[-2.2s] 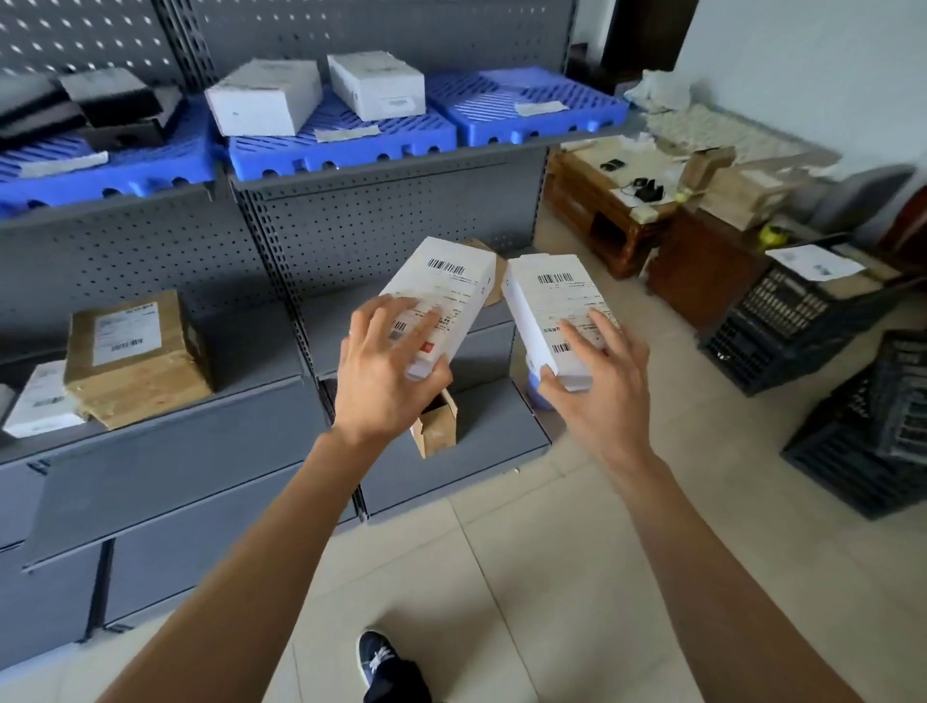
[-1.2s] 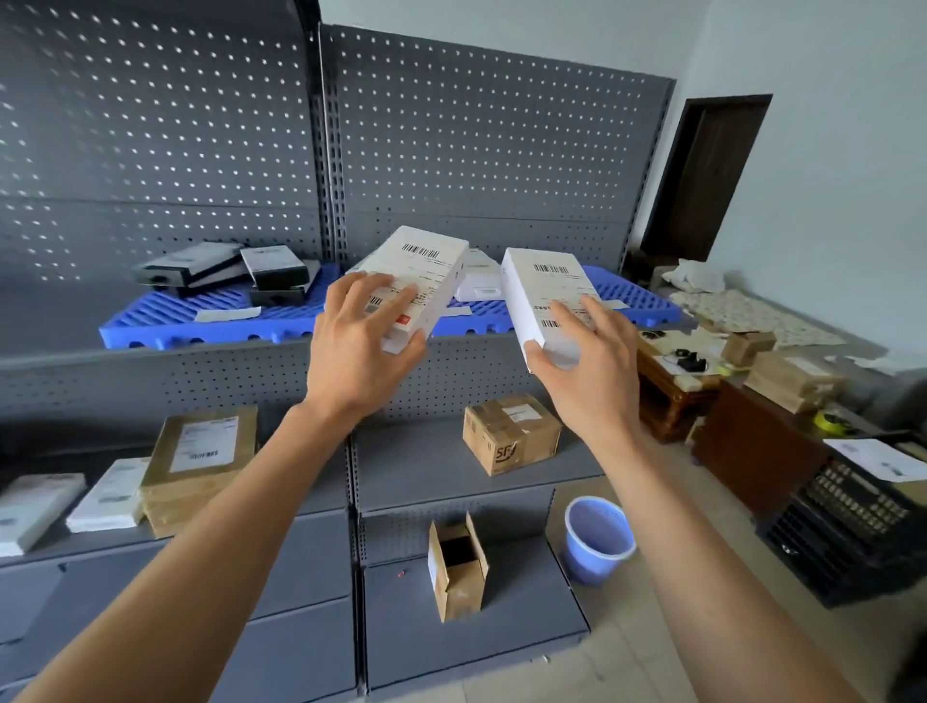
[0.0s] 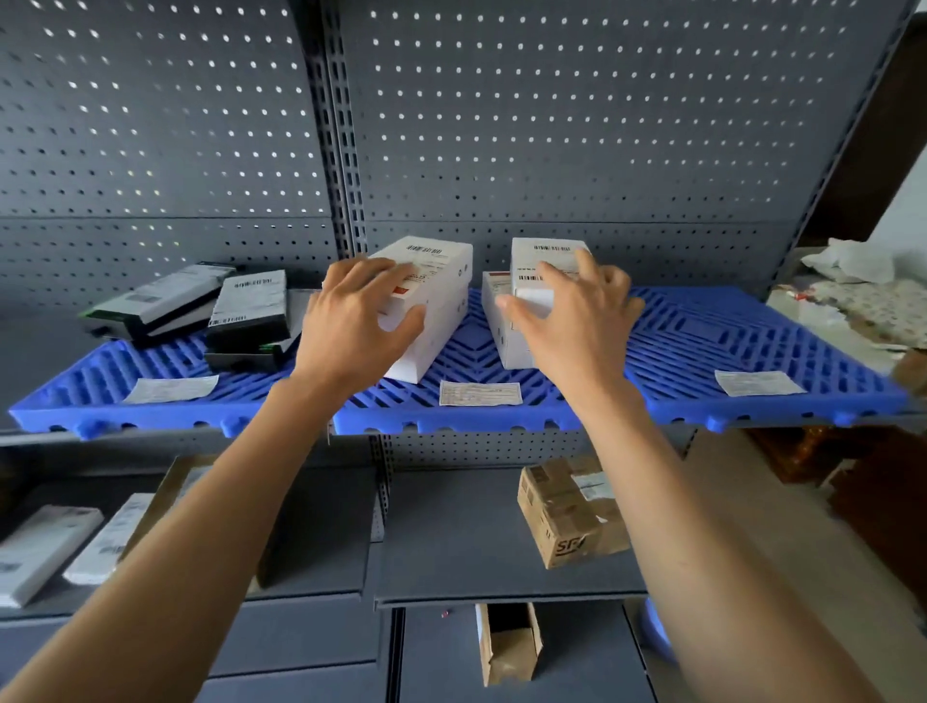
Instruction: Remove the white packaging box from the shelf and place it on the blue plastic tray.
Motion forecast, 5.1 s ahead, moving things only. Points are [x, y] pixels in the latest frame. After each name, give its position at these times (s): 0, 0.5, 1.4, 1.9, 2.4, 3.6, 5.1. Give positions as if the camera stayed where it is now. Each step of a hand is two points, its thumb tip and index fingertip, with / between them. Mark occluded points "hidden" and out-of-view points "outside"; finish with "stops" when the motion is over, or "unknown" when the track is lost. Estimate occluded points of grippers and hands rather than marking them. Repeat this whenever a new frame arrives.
left hand: [419, 306]/[405, 265] [402, 304]/[381, 262] [77, 504]/[85, 473] outside outside outside outside
right hand: [503, 295]/[544, 273] [466, 311]/[465, 289] [183, 450]/[169, 429] outside outside [39, 600]/[67, 575] outside

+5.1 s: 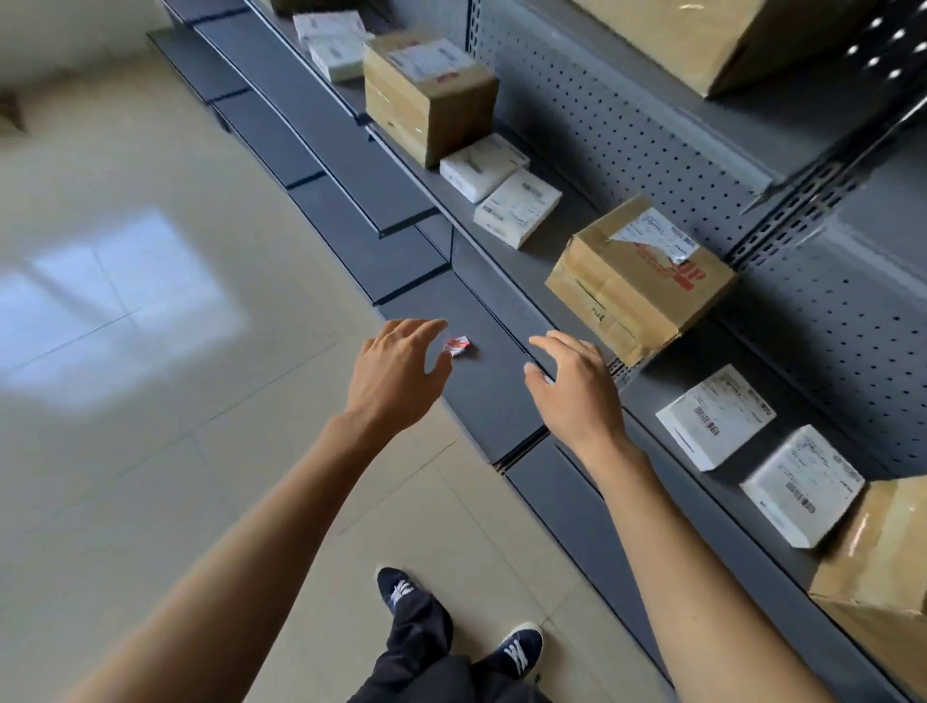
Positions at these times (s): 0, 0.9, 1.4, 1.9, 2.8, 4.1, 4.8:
left hand: [450, 349]/[444, 318] [254, 112]/[248, 83] [171, 21]/outside outside outside outside outside
right hand: [533, 364]/[537, 340] [357, 115]/[352, 97] [267, 12]/outside outside outside outside outside

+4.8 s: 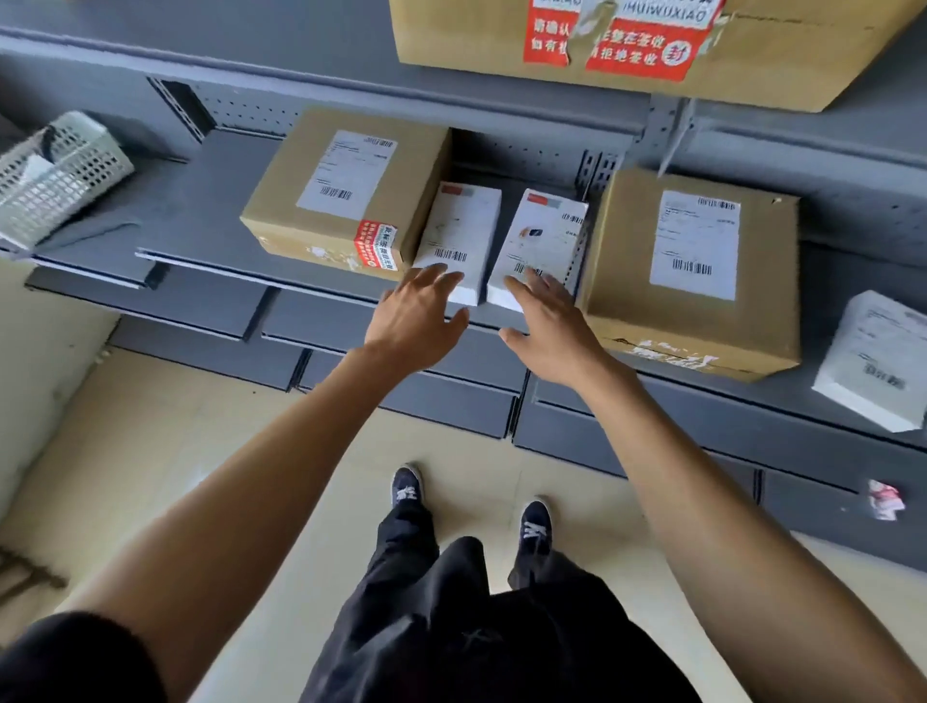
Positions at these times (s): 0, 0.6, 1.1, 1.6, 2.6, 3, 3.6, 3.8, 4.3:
white box with red and gray mark: [458, 239] [458, 239] [457, 254] [456, 261] [429, 262] [490, 341] outside outside outside
white box with red mark and product picture: [539, 248] [539, 248] [534, 268] [535, 274] [542, 287] [664, 461] outside outside outside
left hand: [464, 307]/[456, 269] [439, 326]/[448, 291] [460, 316]/[455, 263] [460, 326]/[445, 279] [412, 323]/[427, 280] [461, 429]/[483, 374] outside outside outside
right hand: [507, 325]/[510, 276] [507, 353]/[513, 304] [485, 327]/[518, 262] [489, 327]/[520, 276] [486, 346]/[525, 296] [566, 526]/[639, 485] outside outside outside

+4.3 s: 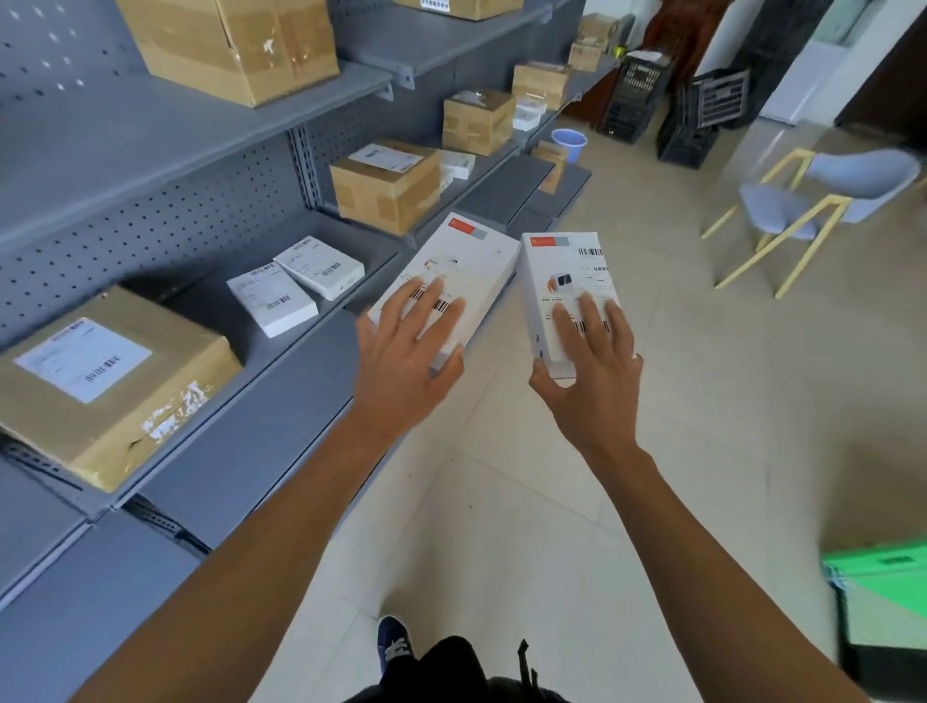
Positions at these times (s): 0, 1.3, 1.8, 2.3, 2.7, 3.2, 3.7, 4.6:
white box with red and gray mark: [449, 286] [703, 195] [728, 163] [755, 131] [764, 109] [718, 92] [710, 55] outside
white box with red mark and product picture: [572, 300] [796, 220] [810, 177] [828, 147] [834, 114] [785, 83] [766, 51] outside
left hand: [456, 339]/[452, 299] [706, 218]/[706, 200] [729, 185]/[730, 167] [759, 147]/[760, 133] [773, 123]/[773, 107] [729, 100]/[731, 85] [725, 59]/[724, 47] outside
right hand: [538, 361]/[563, 313] [762, 250]/[785, 226] [781, 206]/[802, 185] [800, 169]/[818, 153] [811, 136]/[826, 120] [770, 102]/[778, 89] [754, 69]/[764, 54] outside

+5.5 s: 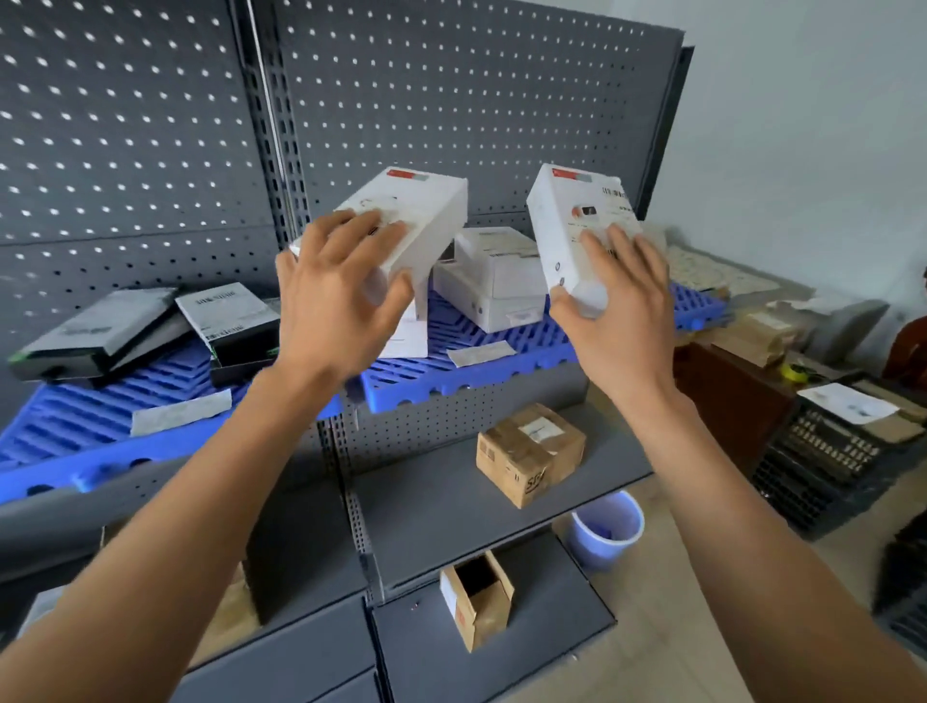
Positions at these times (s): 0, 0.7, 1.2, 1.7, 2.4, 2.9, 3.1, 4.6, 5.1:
white box with red and gray mark: [388, 232] [381, 237] [374, 236] [347, 230] [347, 230] [347, 230] hidden hidden hidden
white box with red mark and product picture: [587, 235] [507, 227] [518, 226] [518, 233] stops
left hand: [403, 272]/[396, 229] [384, 244]/[379, 217] [398, 243]/[384, 217] [429, 347]/[418, 321] outside/[236, 656] unknown
right hand: [562, 292]/[593, 241] [478, 240]/[500, 211] [486, 260]/[494, 220] [510, 326]/[508, 295] [383, 579]/[361, 534] outside outside outside outside/[15, 646]

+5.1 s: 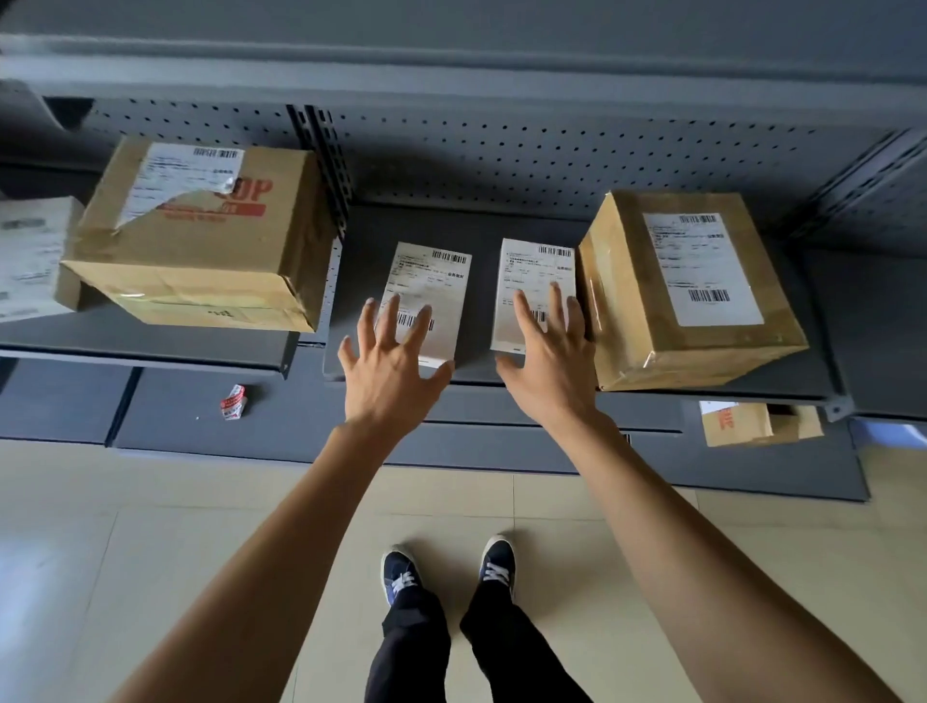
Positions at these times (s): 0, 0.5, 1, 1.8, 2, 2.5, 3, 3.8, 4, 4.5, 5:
flat white box with shipping label: [426, 300] [424, 299] [405, 330] [637, 419] [843, 530] outside outside outside hidden hidden hidden
flat white box with shipping label: [535, 294] [536, 299] [539, 359] [849, 625] outside outside hidden hidden hidden hidden hidden
left hand: [450, 360]/[425, 307] [458, 356]/[430, 320] [426, 402]/[417, 350] [578, 541]/[623, 476] [755, 647]/[818, 583] outside outside outside unknown
right hand: [499, 354]/[523, 293] [494, 354]/[526, 327] [499, 407]/[529, 367] [718, 657]/[838, 634] outside outside unknown

